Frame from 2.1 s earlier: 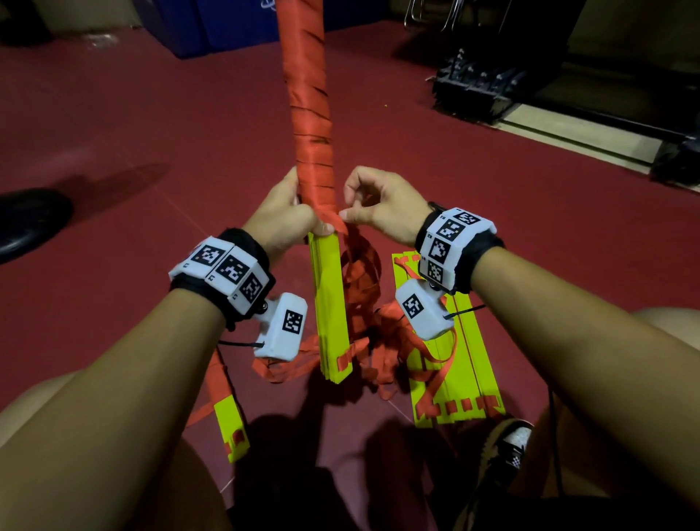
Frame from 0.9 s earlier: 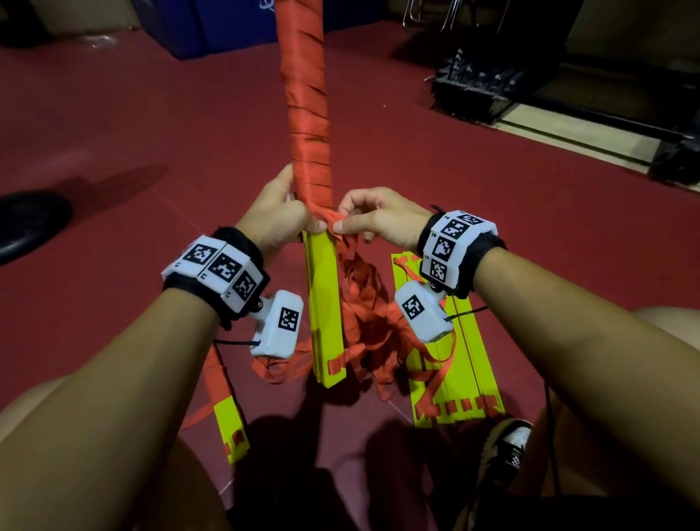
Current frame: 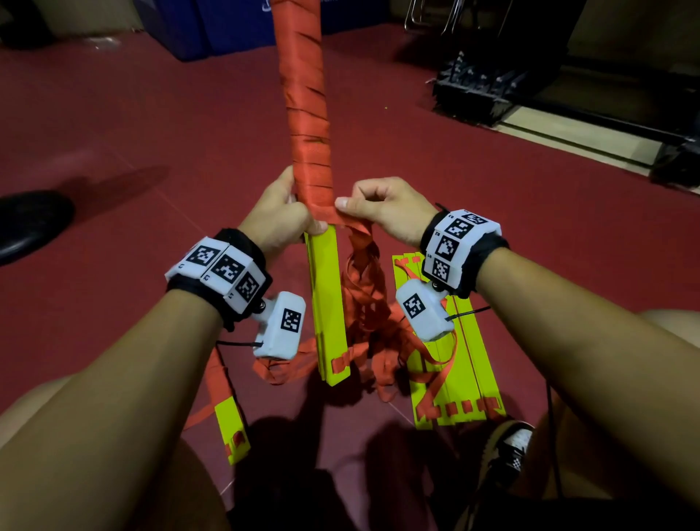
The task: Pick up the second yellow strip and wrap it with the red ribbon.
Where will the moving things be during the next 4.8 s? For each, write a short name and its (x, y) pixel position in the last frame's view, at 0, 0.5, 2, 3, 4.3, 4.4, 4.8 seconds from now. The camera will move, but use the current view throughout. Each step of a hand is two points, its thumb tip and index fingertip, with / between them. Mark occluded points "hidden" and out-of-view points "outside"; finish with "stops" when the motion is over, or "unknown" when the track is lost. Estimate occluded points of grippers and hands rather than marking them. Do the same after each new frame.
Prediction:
bundle of yellow strips: (317, 203) (321, 203) (332, 182) stops
red ribbon: (367, 301) (372, 302) (381, 294) (362, 292) (374, 292) stops
left hand: (323, 230)/(328, 189) (317, 228)/(326, 179) (317, 215)/(337, 190) (326, 198)/(328, 188) (332, 225)/(332, 192) (337, 224)/(335, 191) (356, 225)/(340, 200)
right hand: (335, 202)/(361, 220) (346, 209)/(352, 196) (341, 182)/(337, 195) (360, 203)/(354, 196) (329, 189)/(355, 204) (326, 186)/(358, 204) (324, 194)/(346, 197)

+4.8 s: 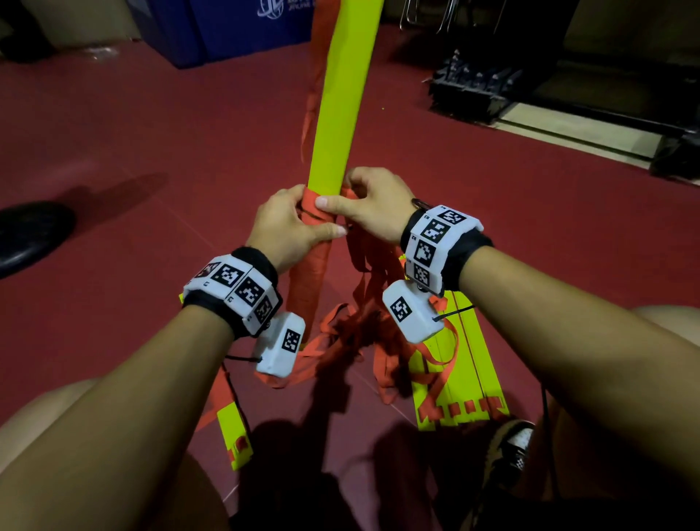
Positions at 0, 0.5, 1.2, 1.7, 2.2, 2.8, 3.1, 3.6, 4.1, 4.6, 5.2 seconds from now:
bundle of yellow strips: (324, 191) (330, 187) (324, 190) (322, 187) (327, 196) (322, 200) (323, 201) (326, 200) (332, 202) (319, 221) (321, 223)
red ribbon: (374, 296) (374, 295) (365, 306) (363, 308) (368, 312) (373, 312) (378, 312) (373, 314) (374, 315) stops
left hand: (350, 228)/(333, 204) (342, 226)/(340, 204) (338, 220)/(334, 192) (336, 220)/(329, 206) (338, 236)/(318, 210) (346, 231)/(329, 205) (329, 234)/(326, 203) (348, 227)/(326, 203) (317, 224)/(310, 201) (277, 149)/(266, 115) (277, 163)/(280, 167)
right hand: (317, 198)/(340, 200) (322, 192)/(360, 203) (344, 199)/(340, 192) (323, 194)/(347, 190) (318, 202)/(349, 201) (327, 204)/(351, 203) (332, 203)/(351, 205) (312, 199)/(351, 201) (322, 205)/(346, 203) (317, 227)/(319, 223) (321, 230)/(327, 232)

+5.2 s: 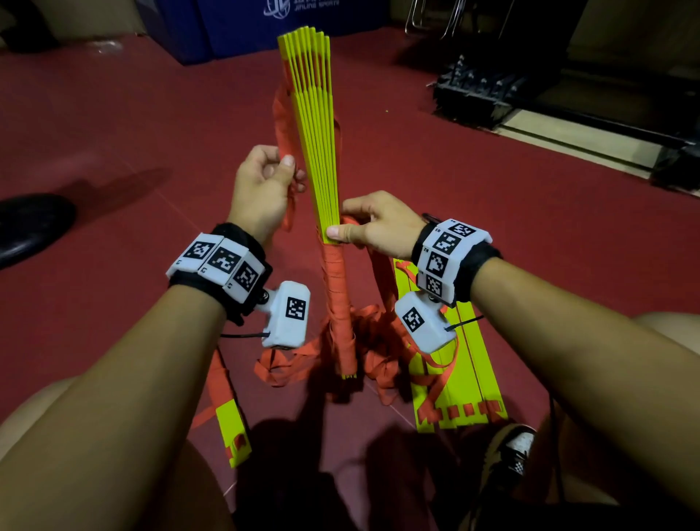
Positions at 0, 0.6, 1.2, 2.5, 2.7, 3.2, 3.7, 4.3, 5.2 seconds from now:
bundle of yellow strips: (329, 222) (344, 210) (345, 207) (333, 193) (337, 193) (340, 200) (337, 199) (329, 196) (330, 199)
left hand: (287, 161)/(290, 164) (321, 181)/(326, 186) (326, 212)/(327, 211) (335, 202)/(335, 195) (343, 206)/(342, 193) (355, 214)/(353, 183) (355, 231)/(352, 186) (357, 222)/(336, 199) (352, 223)/(344, 194)
right hand: (329, 229)/(335, 231) (341, 214)/(335, 202) (345, 208)/(338, 200) (344, 185)/(368, 209) (336, 185)/(363, 204) (336, 187)/(371, 213) (327, 193)/(361, 210) (335, 189)/(371, 203) (324, 189)/(362, 210)

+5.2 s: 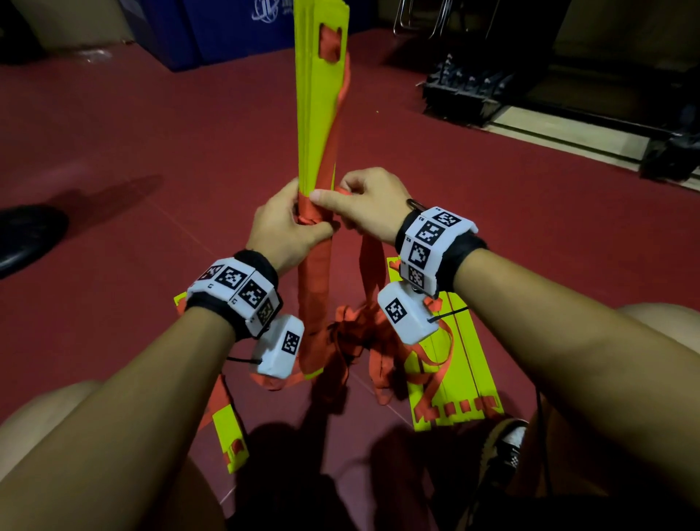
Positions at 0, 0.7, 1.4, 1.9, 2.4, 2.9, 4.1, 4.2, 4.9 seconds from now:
bundle of yellow strips: (316, 201) (322, 205) (326, 208) (322, 206) (325, 214) (325, 210) (319, 218) (320, 217) (326, 217)
left hand: (339, 225)/(330, 196) (332, 245)/(337, 205) (326, 239)/(324, 203) (348, 232)/(337, 196) (338, 229)/(334, 204) (347, 234)/(341, 199) (348, 227)/(329, 199) (347, 228)/(329, 200) (340, 225)/(336, 203)
right hand: (308, 192)/(349, 211) (314, 200)/(351, 214) (329, 198)/(351, 207) (317, 197)/(352, 209) (318, 204)/(353, 211) (317, 197)/(349, 203) (332, 198)/(355, 216) (323, 202)/(353, 216) (309, 200)/(357, 213)

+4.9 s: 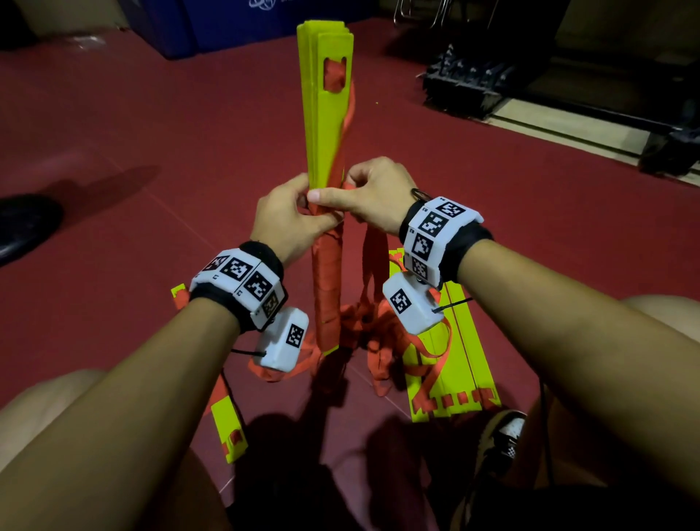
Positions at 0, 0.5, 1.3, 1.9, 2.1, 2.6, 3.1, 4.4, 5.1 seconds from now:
bundle of yellow strips: (326, 206) (331, 207) (333, 210) (333, 215) (331, 211) (325, 213) (330, 218) (323, 226) (325, 228)
left hand: (340, 215)/(337, 192) (330, 225)/(317, 187) (343, 213)/(334, 188) (350, 220)/(340, 186) (336, 225)/(331, 182) (343, 216)/(330, 184) (338, 228)/(333, 197) (334, 232)/(335, 196) (350, 234)/(328, 197)
right hand: (309, 188)/(358, 203) (327, 181)/(358, 196) (335, 178)/(366, 193) (317, 188)/(360, 195) (323, 189)/(350, 197) (311, 187)/(357, 202) (320, 186)/(371, 197) (312, 197)/(354, 208) (314, 202)/(347, 211)

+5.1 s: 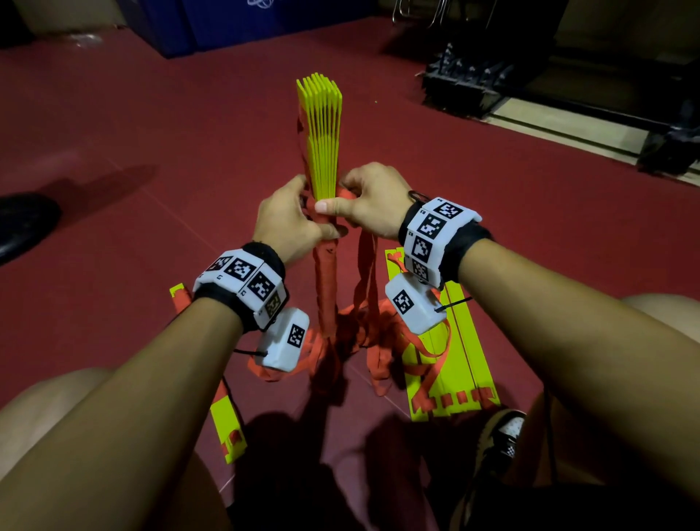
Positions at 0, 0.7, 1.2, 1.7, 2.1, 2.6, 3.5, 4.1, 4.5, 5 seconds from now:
left hand: (350, 234)/(328, 196) (343, 214)/(323, 194) (348, 212)/(330, 195) (343, 238)/(340, 184) (343, 219)/(313, 189) (334, 228)/(321, 194) (339, 218)/(334, 196) (343, 232)/(335, 198) (350, 220)/(320, 202) (337, 224)/(322, 204)
right hand: (313, 202)/(347, 211) (325, 185)/(349, 203) (316, 196)/(349, 206) (316, 194)/(359, 204) (323, 184)/(342, 196) (325, 188)/(359, 202) (327, 181)/(356, 202) (321, 186)/(354, 206) (316, 183)/(353, 206) (326, 180)/(360, 202)

